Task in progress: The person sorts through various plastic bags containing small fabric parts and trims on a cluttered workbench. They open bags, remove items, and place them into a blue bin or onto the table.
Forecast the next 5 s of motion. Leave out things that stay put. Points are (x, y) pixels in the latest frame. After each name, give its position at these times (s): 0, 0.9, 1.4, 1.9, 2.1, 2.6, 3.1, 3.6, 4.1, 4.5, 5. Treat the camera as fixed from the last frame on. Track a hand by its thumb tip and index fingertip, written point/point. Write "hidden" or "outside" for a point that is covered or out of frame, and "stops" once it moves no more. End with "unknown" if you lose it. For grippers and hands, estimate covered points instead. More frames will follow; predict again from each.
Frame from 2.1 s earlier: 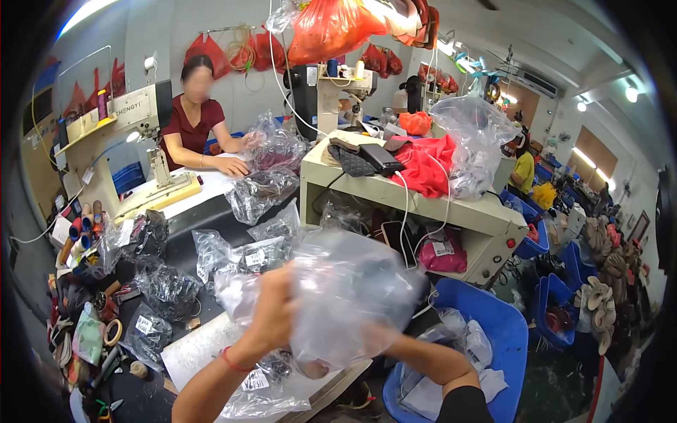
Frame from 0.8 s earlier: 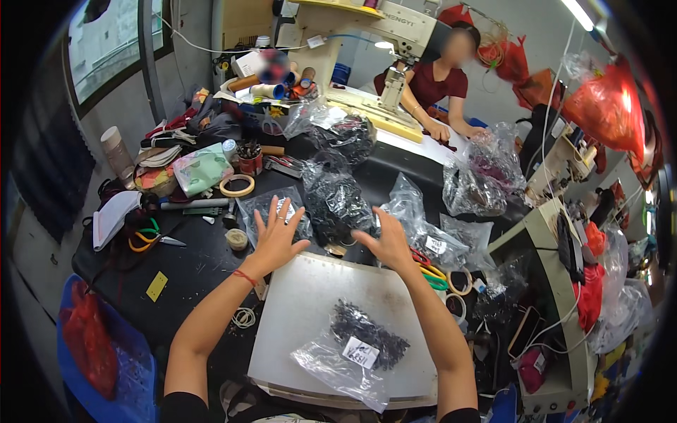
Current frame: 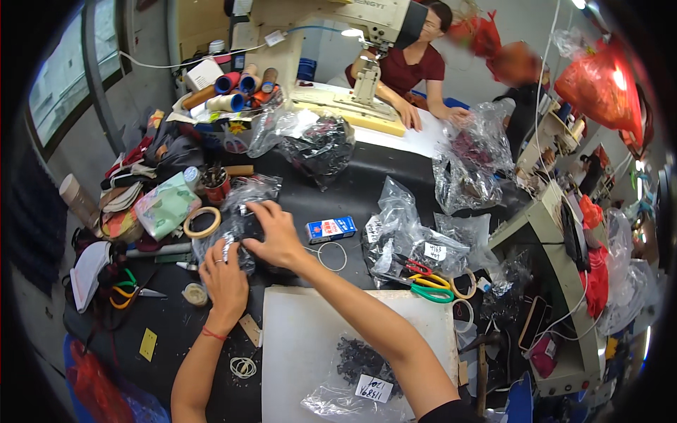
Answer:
bulging clear bag of black trims: (250, 211) (279, 226) stops
crumpled clear labeled bag: (391, 220) (429, 239) (453, 242) stops
right hand: (246, 245)/(253, 201) (402, 244)/(410, 222) (456, 188)/(468, 185) (473, 174)/(460, 185) (476, 179)/(468, 190) (467, 170)/(481, 177) (465, 171)/(470, 180) (459, 168)/(467, 175) (473, 161)/(475, 169) (477, 162)/(469, 173) (472, 164)/(460, 178)

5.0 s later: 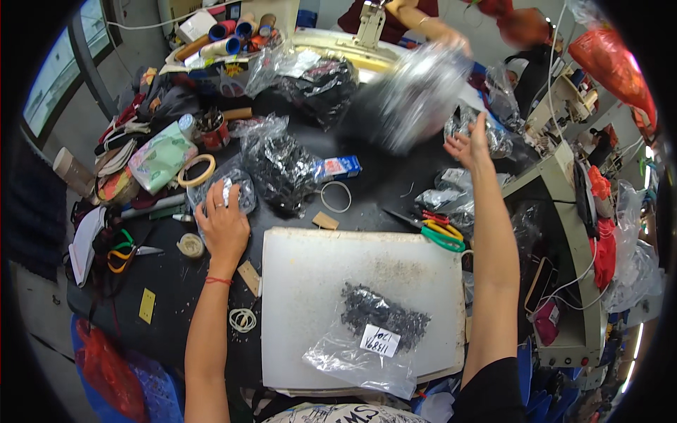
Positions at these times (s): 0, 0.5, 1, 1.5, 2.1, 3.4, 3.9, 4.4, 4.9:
clear bag of maroon fabric pieces: (425, 93) (401, 164) (418, 196) (421, 202) (423, 307) (352, 286) (349, 285) (231, 252) (139, 233)
long clear bag for black straps: (376, 118) (376, 118) (376, 118) (376, 118) (376, 118) (398, 190) (503, 149) (514, 130) (447, 137)
left hand: (238, 212)/(235, 188) (246, 216)/(241, 184) (348, 176)/(357, 141) (403, 268)/(403, 241) (385, 278)/(386, 225) (284, 343)/(297, 322) (288, 348)/(294, 328) (139, 254)/(133, 233) (282, 256)/(236, 174)
right hand: (483, 111)/(470, 126) (408, 142)/(416, 147) (461, 196)/(442, 197) (469, 193)/(464, 191) (412, 284)/(399, 261) (429, 162)/(424, 155) (396, 214)/(402, 214) (483, 156)/(513, 115) (421, 200)/(417, 178)

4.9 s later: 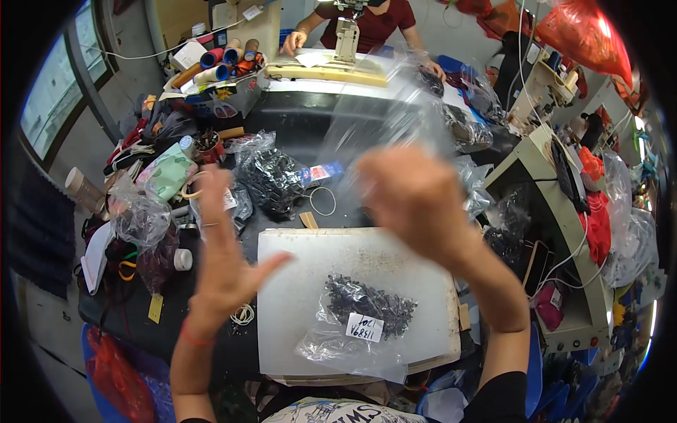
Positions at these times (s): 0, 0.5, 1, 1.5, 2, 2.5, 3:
long clear bag for black straps: (391, 127) (343, 248) (350, 209) (357, 174) (399, 165) stops
bunch of black fabric straps: hidden (378, 231) (367, 222) (347, 274) stops
white paper slip with green print: hidden (351, 235) (315, 279) (290, 282) (239, 247) (242, 242) (242, 242)
left hand: (268, 244)/(225, 174) (319, 332)/(327, 313) (333, 301)/(299, 251) (308, 304)/(289, 261) (240, 254)/(233, 243) (239, 303)/(235, 299) (219, 303)/(218, 297)
right hand: (377, 184)/(368, 164) (370, 195)/(376, 200) (387, 124)/(388, 116) (402, 64)/(403, 55) (495, 196)/(509, 191) (468, 307)/(472, 304) (470, 324)/(475, 317)

